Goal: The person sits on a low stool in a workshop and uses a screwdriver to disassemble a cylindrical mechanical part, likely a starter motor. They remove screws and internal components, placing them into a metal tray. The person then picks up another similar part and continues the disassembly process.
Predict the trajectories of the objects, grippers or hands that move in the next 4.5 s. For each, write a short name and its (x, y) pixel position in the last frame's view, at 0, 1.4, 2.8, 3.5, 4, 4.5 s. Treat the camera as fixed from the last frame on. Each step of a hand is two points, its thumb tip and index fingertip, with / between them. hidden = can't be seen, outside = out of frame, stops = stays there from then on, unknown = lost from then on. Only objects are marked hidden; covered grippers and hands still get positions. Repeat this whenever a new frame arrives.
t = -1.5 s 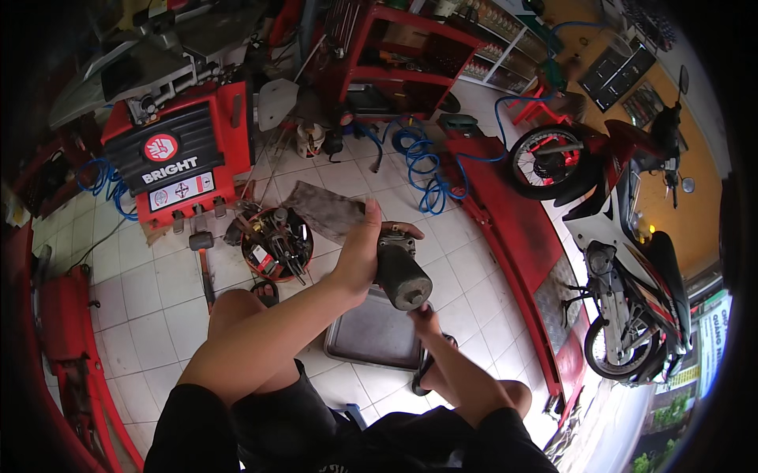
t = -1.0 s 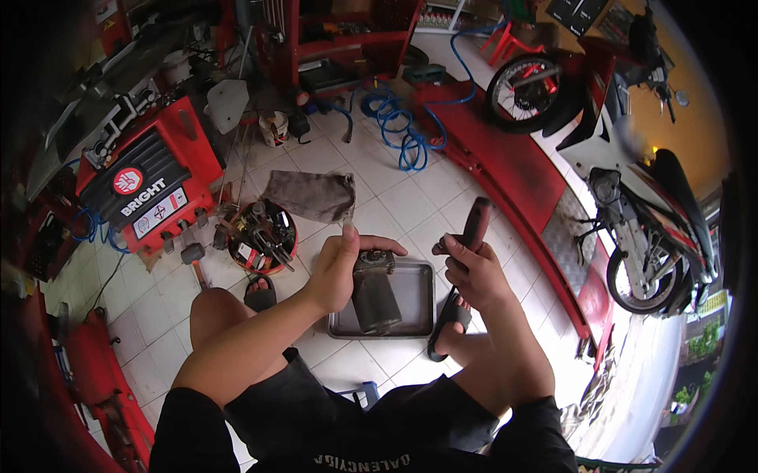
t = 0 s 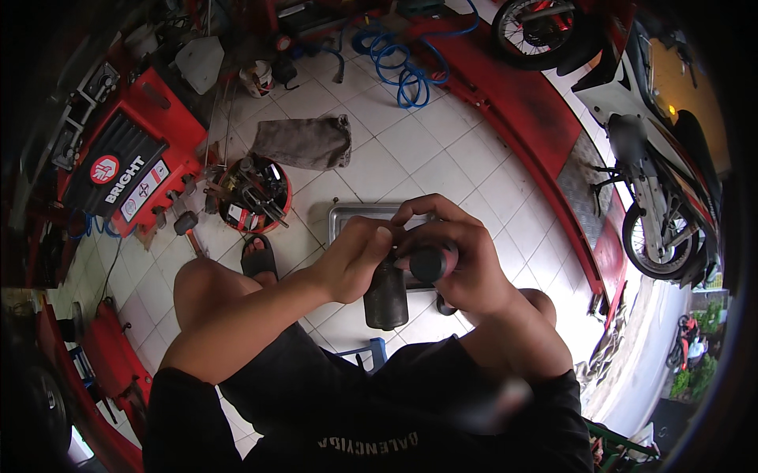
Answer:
dark cylindrical starter motor: (386, 290) (332, 285) (339, 284) (327, 280) (339, 289) (346, 284)
long red-handled screwdriver: (429, 264) (391, 266) (396, 259) (390, 270) (392, 265) (401, 259)
left hand: (384, 233)/(405, 261) (318, 230)/(336, 222) (304, 211)/(345, 216) (297, 211)/(324, 206) (311, 218)/(340, 224) (324, 220)/(365, 231)
right hand: (407, 270)/(401, 245) (382, 279)/(381, 238) (373, 279)/(367, 235) (377, 288)/(385, 254) (373, 286)/(363, 243) (393, 277)/(397, 210)

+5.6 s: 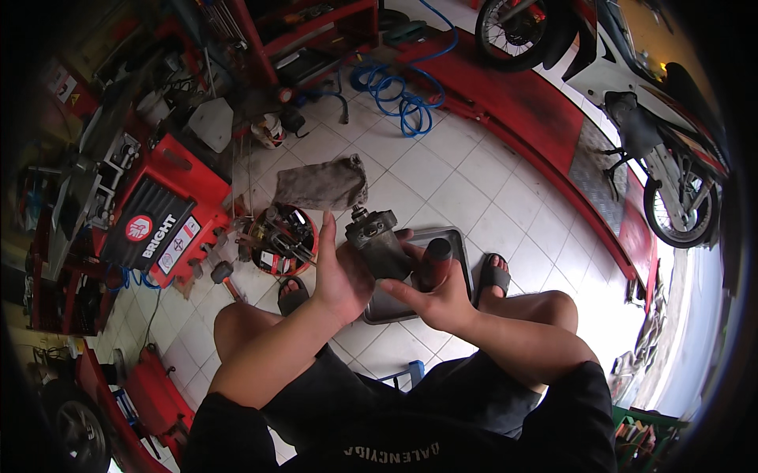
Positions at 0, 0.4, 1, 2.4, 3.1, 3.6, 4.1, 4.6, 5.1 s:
dark cylindrical starter motor: (380, 246) (368, 257) (375, 279) (383, 280) (385, 277) (386, 277) (391, 275) (353, 261) (309, 240)
long red-handled screwdriver: (434, 265) (402, 290) (469, 268) (537, 197) (537, 272) (531, 290) (503, 264) (544, 199) (626, 348)
left hand: (318, 209)/(389, 222) (332, 216)/(375, 238) (360, 247)/(390, 255) (368, 254)/(393, 251) (380, 252)/(392, 248) (385, 253)/(379, 242) (391, 248)/(388, 242) (336, 230)/(356, 235) (309, 216)/(320, 221)
right hand: (384, 289)/(396, 245) (393, 304)/(392, 251) (425, 261)/(434, 210) (543, 183)/(514, 161) (503, 271)/(492, 272) (467, 279)/(470, 273) (431, 285)/(435, 271) (505, 203)/(508, 194) (624, 342)/(624, 334)

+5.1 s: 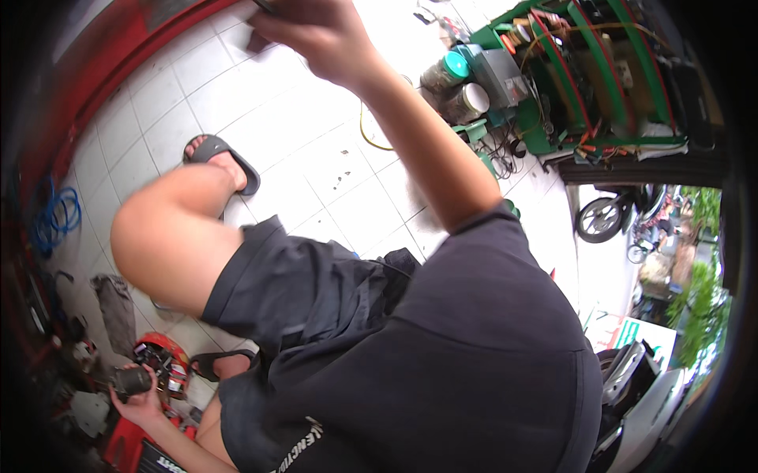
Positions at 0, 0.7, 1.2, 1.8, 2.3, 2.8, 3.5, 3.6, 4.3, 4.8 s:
dark cylindrical starter motor: (131, 381) (142, 349) (148, 353) hidden hidden (188, 357) (108, 385) (110, 388) (105, 389) (108, 382)
long red-handled screwdriver: (278, 18) (510, 192) (434, 223) (428, 225) (431, 226) (396, 194) (92, 399) (110, 406) (104, 387) (108, 375)
left hand: (111, 382)/(118, 366) (123, 332)/(133, 326) (133, 334)/(144, 324) (165, 367)/(174, 356) (166, 370)/(172, 356) (159, 357)/(169, 342) (91, 392)/(92, 372) (95, 396)/(94, 377) (91, 395)/(98, 386) (96, 380)/(102, 379)
right hand: (253, 25)/(245, 22) (497, 187)/(500, 200) (428, 209)/(432, 218) (428, 209)/(426, 213) (433, 200)/(432, 208) (393, 196)/(395, 195) (86, 395)/(77, 402) (105, 401)/(96, 414) (103, 382)/(92, 390) (109, 373)/(97, 377)

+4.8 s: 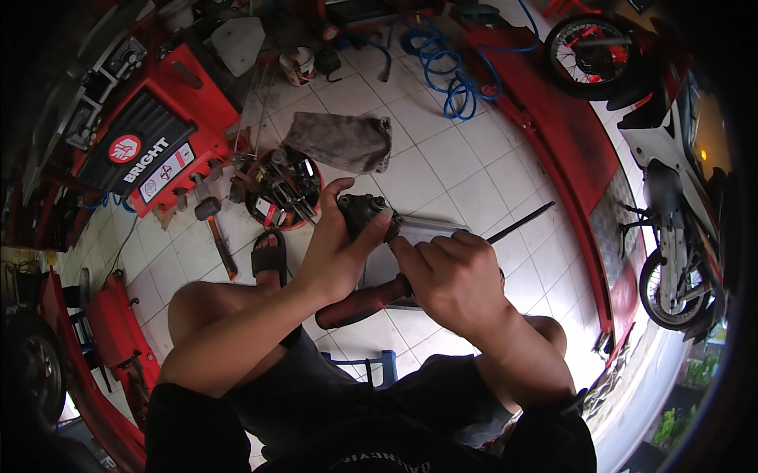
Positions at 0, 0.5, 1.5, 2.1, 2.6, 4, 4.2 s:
dark cylindrical starter motor: (367, 222) (377, 238) (387, 257) (387, 257) (389, 263) stops
long red-handled screwdriver: (417, 279) (422, 276) (421, 289) (418, 287) (422, 294) stops
left hand: (387, 215)/(355, 189) (380, 210)/(370, 204) (385, 219)/(397, 219) (384, 221)/(391, 215) (386, 219)/(404, 224) (392, 224)/(408, 230) (393, 223)/(409, 229)
right hand: (413, 274)/(407, 243) (409, 263)/(408, 240) (410, 268)/(413, 247) (405, 267)/(413, 246) (415, 277)/(409, 251) (413, 279)/(421, 253) (413, 280)/(422, 253)

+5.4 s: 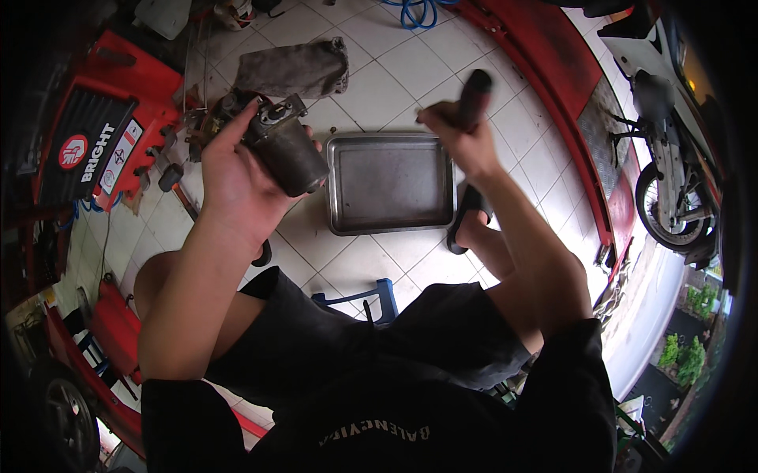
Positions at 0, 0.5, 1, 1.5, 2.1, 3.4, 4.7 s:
dark cylindrical starter motor: (284, 144) (268, 177) (273, 177) (281, 183) (313, 209) (364, 206) (366, 217)
long red-handled screwdriver: (469, 123) (355, 205) (353, 188) (358, 184) (433, 123) (420, 285) (419, 291)
left hand: (252, 106)/(285, 106) (222, 141)/(268, 131) (238, 149)/(290, 138) (255, 165)/(299, 142) (287, 194)/(318, 151) (389, 244)/(366, 155) (387, 250)/(372, 167)
right hand: (418, 122)/(423, 122) (354, 212)/(358, 208) (355, 202)/(356, 197) (348, 195)/(354, 192) (399, 133)/(398, 128) (391, 251)/(407, 232) (400, 255)/(417, 240)

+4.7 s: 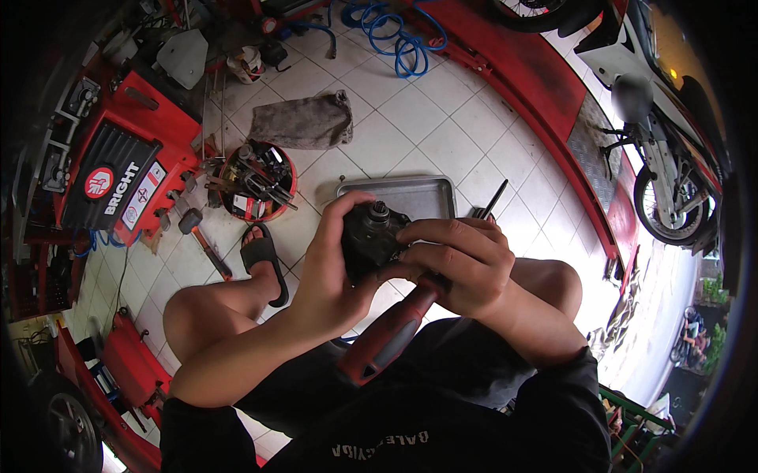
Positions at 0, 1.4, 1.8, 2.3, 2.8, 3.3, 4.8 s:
dark cylindrical starter motor: (373, 240) (377, 250) (379, 249) (381, 249) (383, 252) (386, 252) (372, 244)
long red-handled screwdriver: (420, 296) (440, 304) (427, 305) (427, 307) (437, 288) (442, 291) (598, 229)
left hand: (393, 268)/(375, 199) (406, 283)/(377, 206) (407, 282)/(378, 209) (407, 281)/(379, 208) (407, 283)/(382, 212) (410, 287)/(384, 215) (363, 234)/(370, 192)
right hand: (403, 269)/(414, 252) (412, 272)/(413, 256) (411, 279)/(411, 254) (411, 272)/(419, 253) (414, 263)/(420, 254) (418, 268)/(428, 239) (555, 236)/(584, 207)

